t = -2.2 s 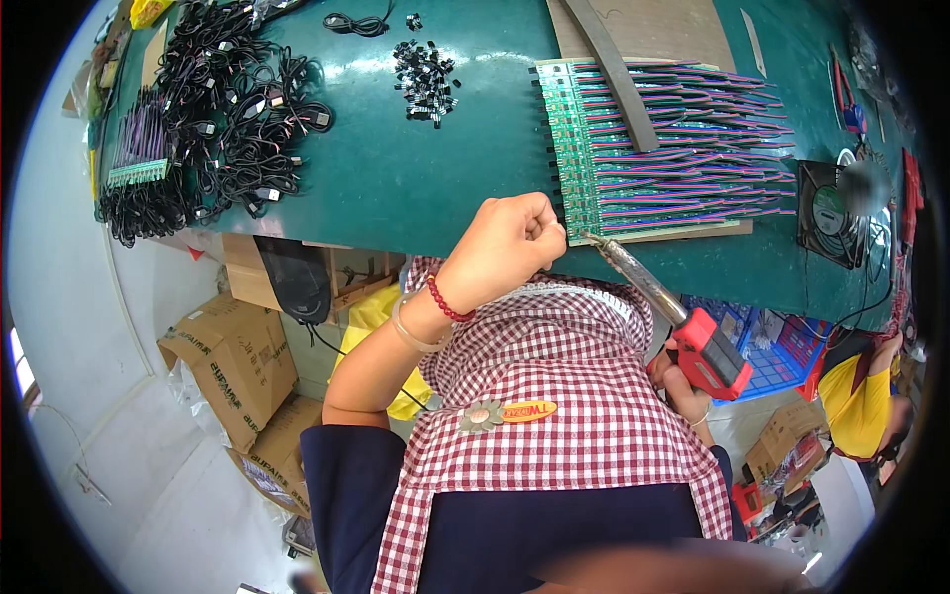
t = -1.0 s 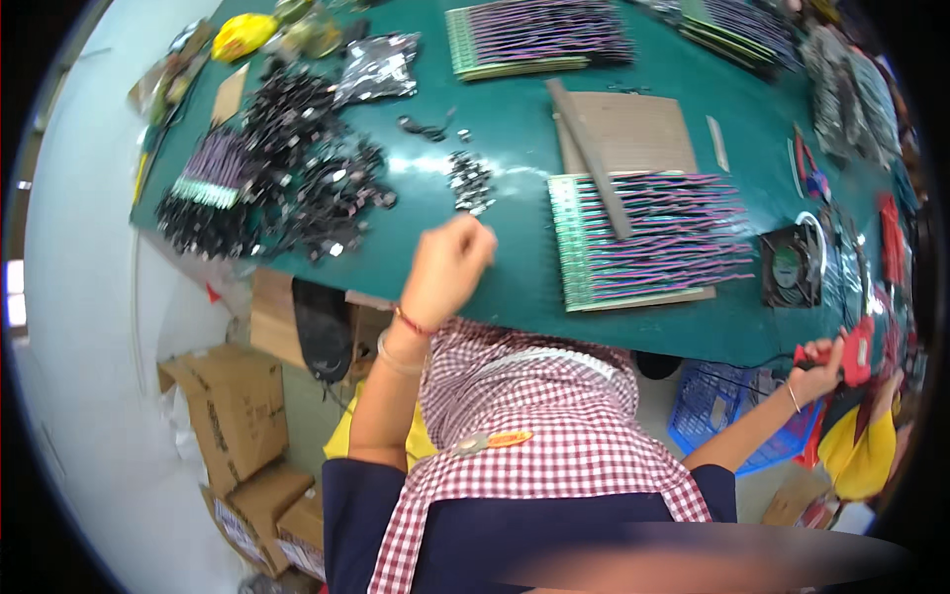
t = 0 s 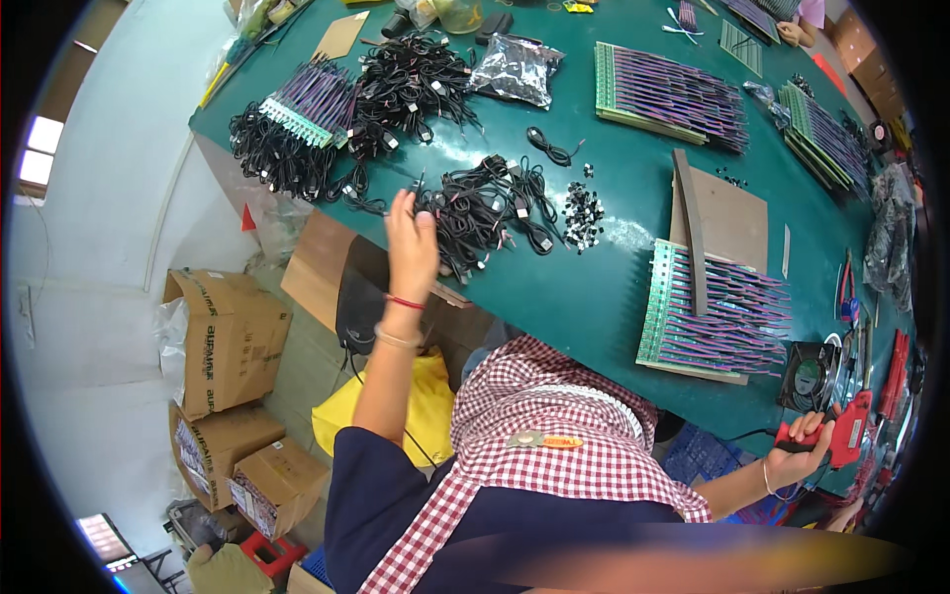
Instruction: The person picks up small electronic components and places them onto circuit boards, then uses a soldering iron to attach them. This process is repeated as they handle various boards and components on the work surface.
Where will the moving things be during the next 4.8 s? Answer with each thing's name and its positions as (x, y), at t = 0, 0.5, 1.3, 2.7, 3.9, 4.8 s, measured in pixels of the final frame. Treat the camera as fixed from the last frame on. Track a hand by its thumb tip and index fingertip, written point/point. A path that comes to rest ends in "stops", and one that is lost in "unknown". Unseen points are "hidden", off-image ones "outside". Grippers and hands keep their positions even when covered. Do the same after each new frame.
red soldering gun: (851, 426) (847, 427) (741, 319) (734, 281) (717, 351) (713, 355)
heap of black USB cables: (482, 212) (526, 201) stops
coiled black USB cable: (361, 195) (363, 193) (645, 339) (652, 313) hidden hidden
left hand: (421, 212)/(410, 193) (367, 214)/(368, 191) (661, 345)/(669, 333) (666, 311)/(672, 306) (650, 241)/(647, 237) (648, 239)/(646, 237)
right hand: (832, 425)/(837, 401) (827, 426)/(832, 400) (699, 346)/(715, 321) (696, 312)/(705, 287) (689, 367)/(694, 361) (685, 371)/(692, 357)

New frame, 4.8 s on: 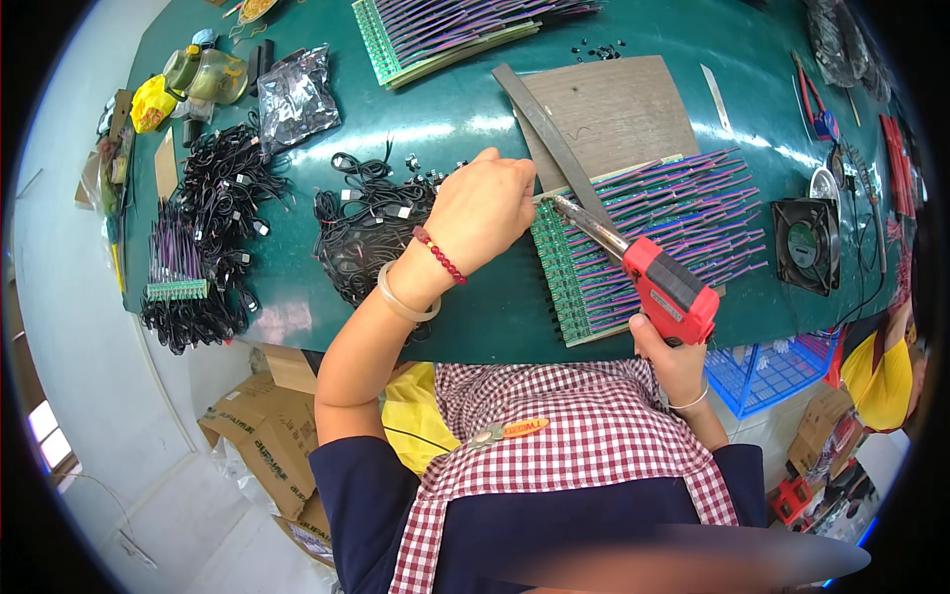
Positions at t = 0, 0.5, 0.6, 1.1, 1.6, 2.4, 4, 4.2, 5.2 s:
red soldering gun: (665, 285) (677, 287) (676, 287) (674, 290) (716, 286) (720, 288) (659, 294) (661, 294) (700, 270)
coiled black USB cable: hidden hidden hidden hidden hidden (531, 198) hidden hidden (492, 190)
right hand: (636, 320)/(641, 296) (641, 322)/(647, 312) (640, 323)/(646, 313) (641, 326)/(647, 311) (672, 318)/(679, 289) (675, 317)/(681, 288) (628, 328)/(633, 321) (629, 328)/(634, 318) (649, 318)/(654, 278)

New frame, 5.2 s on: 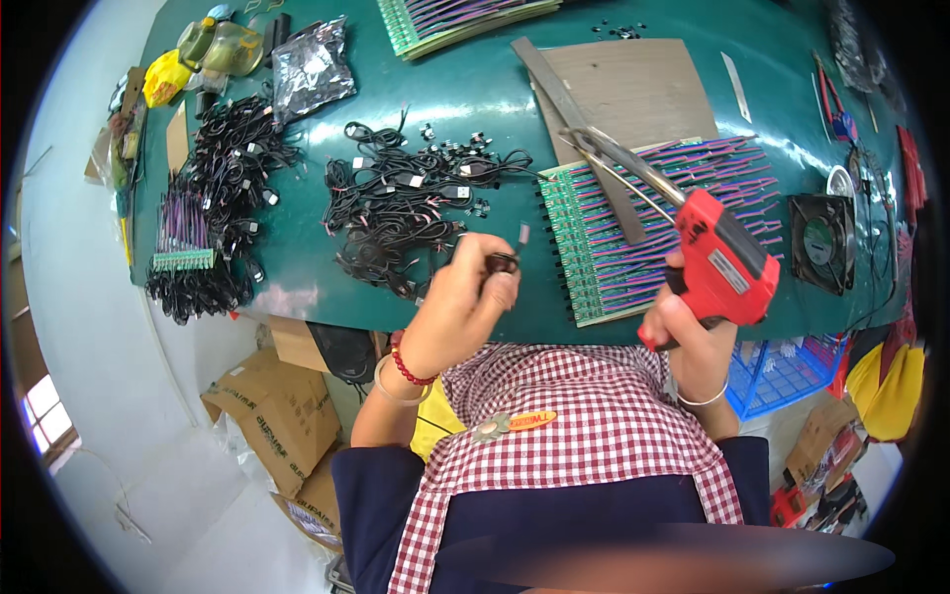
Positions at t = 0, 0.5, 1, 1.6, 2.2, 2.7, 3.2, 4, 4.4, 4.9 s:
red soldering gun: (718, 252) (659, 225) (689, 221) (730, 224) (693, 277) (683, 280) (724, 267) (720, 259) (705, 292) (687, 285)
coiled black USB cable: (500, 264) (561, 303) (575, 297) hidden hidden hidden (559, 254) hidden hidden hidden
left hand: (505, 278)/(507, 261) (573, 311)/(572, 297) (589, 281)/(578, 288) (556, 230)/(557, 224) (537, 176)/(535, 174) (540, 173)/(536, 172) (581, 266)/(578, 256) (573, 250)/(575, 240) (541, 190)/(540, 185) (539, 180)/(537, 177)
right hand: (665, 299)/(670, 258) (607, 297)/(619, 239) (633, 265)/(641, 230) (672, 264)/(684, 223) (662, 313)/(660, 285) (652, 316)/(655, 306) (658, 296)/(676, 248) (660, 282)/(667, 270) (674, 322)/(681, 292) (655, 317)/(660, 290)

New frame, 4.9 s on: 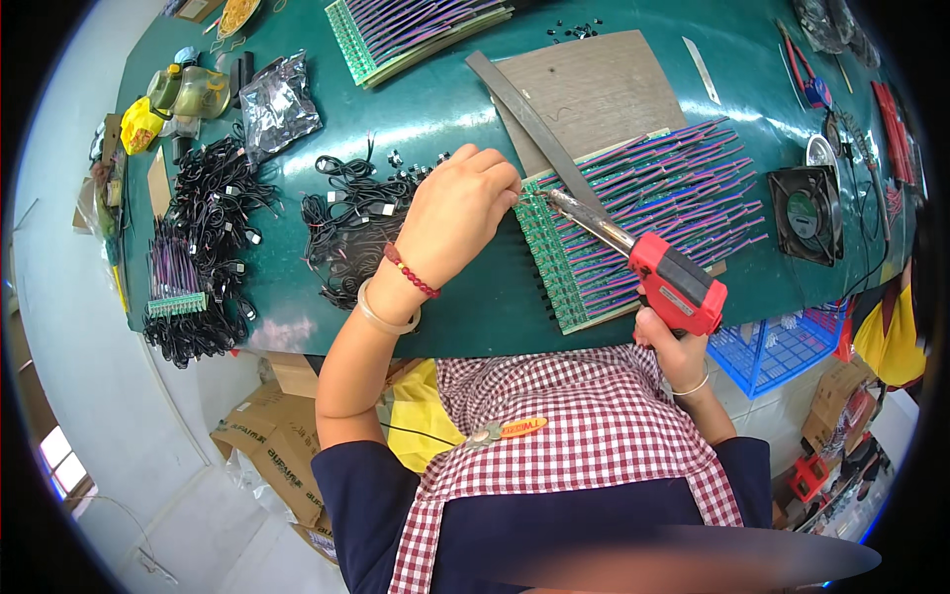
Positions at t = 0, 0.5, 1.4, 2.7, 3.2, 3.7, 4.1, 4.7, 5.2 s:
red soldering gun: (671, 279) (665, 280) (674, 280) (720, 265) (721, 262) (722, 265) (714, 272) (671, 285) (662, 292)
left hand: (509, 195)/(507, 192) (511, 194)/(507, 191) (509, 194)/(507, 191) (533, 193)/(529, 192) (535, 201)/(527, 202) (505, 215)/(492, 191) (505, 213)/(497, 203) (515, 200)/(506, 198) (512, 197)/(507, 197)
right hand: (642, 315)/(644, 287) (638, 314)/(644, 300) (644, 317)/(649, 286) (684, 298)/(684, 266) (684, 297)/(684, 266) (685, 296)/(685, 267) (676, 305)/(676, 275) (640, 321)/(639, 308) (627, 329)/(632, 316)

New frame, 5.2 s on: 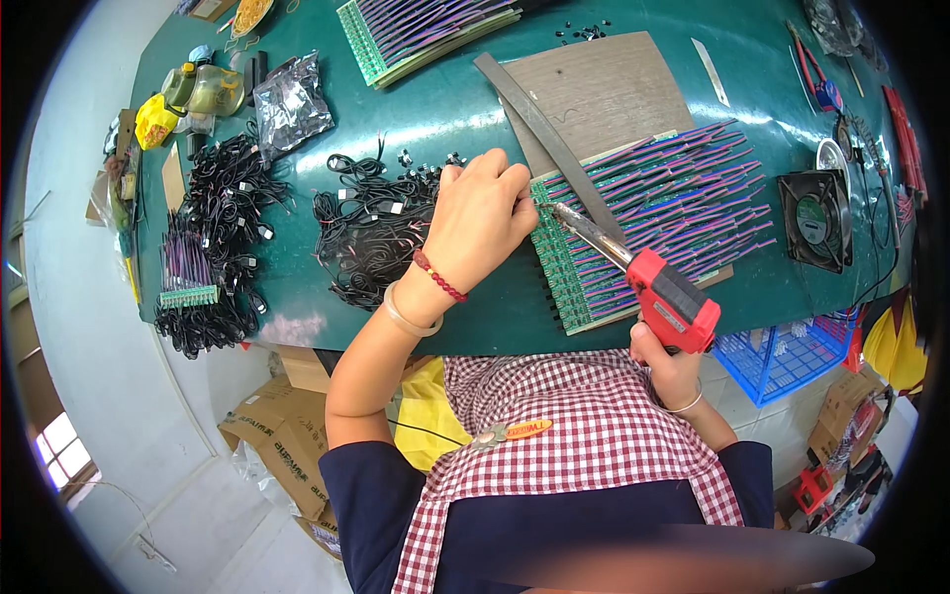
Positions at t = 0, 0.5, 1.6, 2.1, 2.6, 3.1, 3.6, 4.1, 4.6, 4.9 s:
red soldering gun: (668, 296) (668, 300) (677, 295) (685, 296) (721, 273) (657, 263) (658, 241) (658, 228) (663, 257) (685, 220)
coiled black USB cable: hidden hidden hidden hidden (452, 290) (523, 334) (551, 328) (546, 328) (549, 323) (546, 307)
left hand: (519, 198)/(515, 197) (521, 197)/(517, 196) (521, 197)/(517, 196) (512, 204)/(506, 199) (451, 311)/(435, 303) (536, 343)/(521, 330) (576, 325)/(568, 313) (573, 324)/(565, 329) (583, 318)/(579, 318) (560, 284)/(559, 280)
right hand: (633, 331)/(638, 319) (633, 334)/(639, 315) (640, 328)/(648, 307) (644, 329)/(656, 301) (675, 306)/(676, 276) (597, 308)/(615, 254) (604, 306)/(610, 263) (603, 302)/(614, 237) (603, 316)/(612, 260) (627, 280)/(642, 233)

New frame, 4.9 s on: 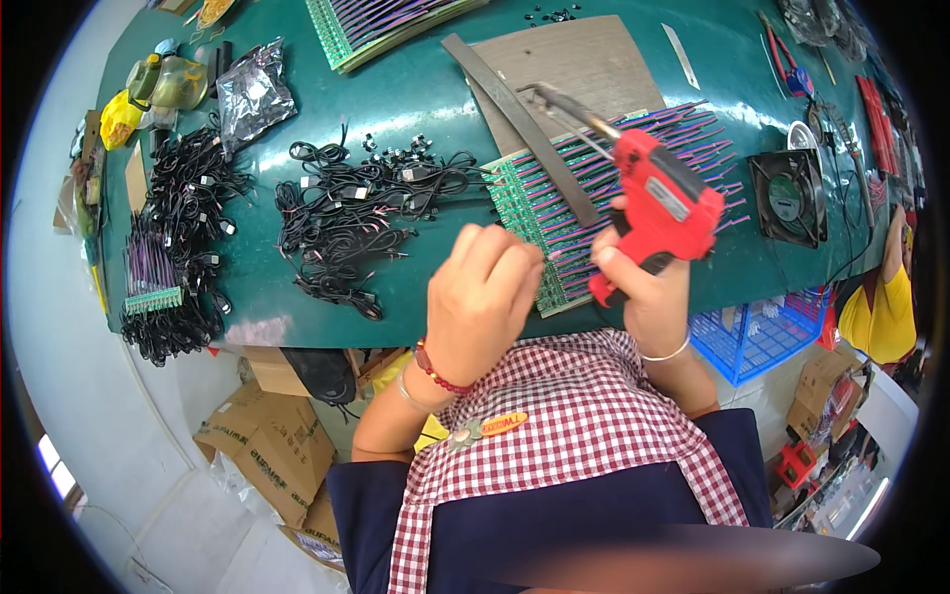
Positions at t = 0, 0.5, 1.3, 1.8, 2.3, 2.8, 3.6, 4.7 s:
red soldering gun: (661, 196) (677, 246) (649, 240) (650, 252) (661, 205) (642, 221) (661, 265) (659, 271)
coiled black USB cable: (520, 288) (513, 261) (532, 301) (528, 307) (523, 286) (536, 297) hidden hidden
left hand: (533, 265)/(533, 260) (546, 256)/(541, 247) (571, 299)/(567, 309) (570, 299)/(561, 305) (551, 283)/(557, 280) (554, 280)/(555, 275) (487, 191)/(488, 184) unknown
right hand: (603, 258)/(616, 211) (619, 291)/(634, 236) (588, 304)/(591, 246) (586, 299)/(591, 266) (601, 266)/(612, 213) (588, 279)/(601, 230) (635, 302)/(631, 271) (628, 310)/(632, 292)

